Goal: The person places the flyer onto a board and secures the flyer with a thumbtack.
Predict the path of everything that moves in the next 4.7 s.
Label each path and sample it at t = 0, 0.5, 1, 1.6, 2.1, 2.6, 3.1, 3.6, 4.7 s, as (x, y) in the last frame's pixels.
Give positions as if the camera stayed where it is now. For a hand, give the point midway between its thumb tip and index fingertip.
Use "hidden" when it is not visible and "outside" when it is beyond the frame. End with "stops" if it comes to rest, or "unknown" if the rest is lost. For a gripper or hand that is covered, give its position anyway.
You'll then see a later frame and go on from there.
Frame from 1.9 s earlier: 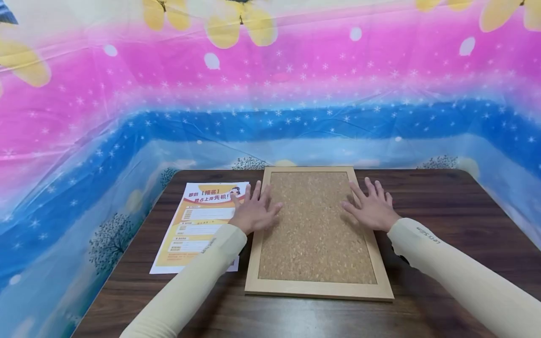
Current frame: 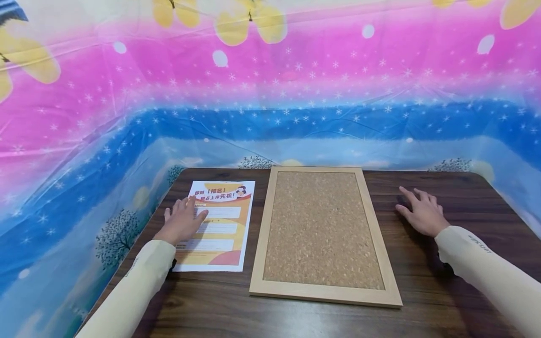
orange and white printed flyer: (213, 223) (213, 223) (213, 223) (212, 225) (212, 225) (212, 222) (214, 222) (208, 211) (245, 203)
small thumbtack: hidden hidden hidden (399, 206) (399, 207) (398, 203) (395, 193) (386, 188) (384, 188)
left hand: (199, 202) (180, 209) (171, 227) (171, 232) (173, 231) (172, 232) (174, 230) (168, 210) (203, 198)
right hand: (386, 194) (390, 200) (389, 202) (389, 204) (389, 205) (389, 200) (385, 192) (377, 187) (375, 186)

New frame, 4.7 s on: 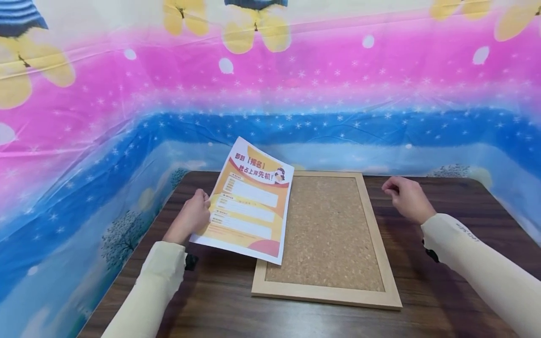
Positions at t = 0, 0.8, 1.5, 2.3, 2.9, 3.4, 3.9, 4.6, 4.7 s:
orange and white printed flyer: (248, 205) (280, 215) (303, 220) (315, 220) (320, 223) stops
small thumbtack: (383, 192) (377, 191) (374, 190) (356, 186) (340, 183) (326, 182) (320, 181) stops
left hand: (207, 199) (241, 204) (261, 213) (274, 219) (277, 223) stops
right hand: (374, 190) (369, 190) (365, 189) (347, 185) (333, 182) (319, 181) (314, 182) stops

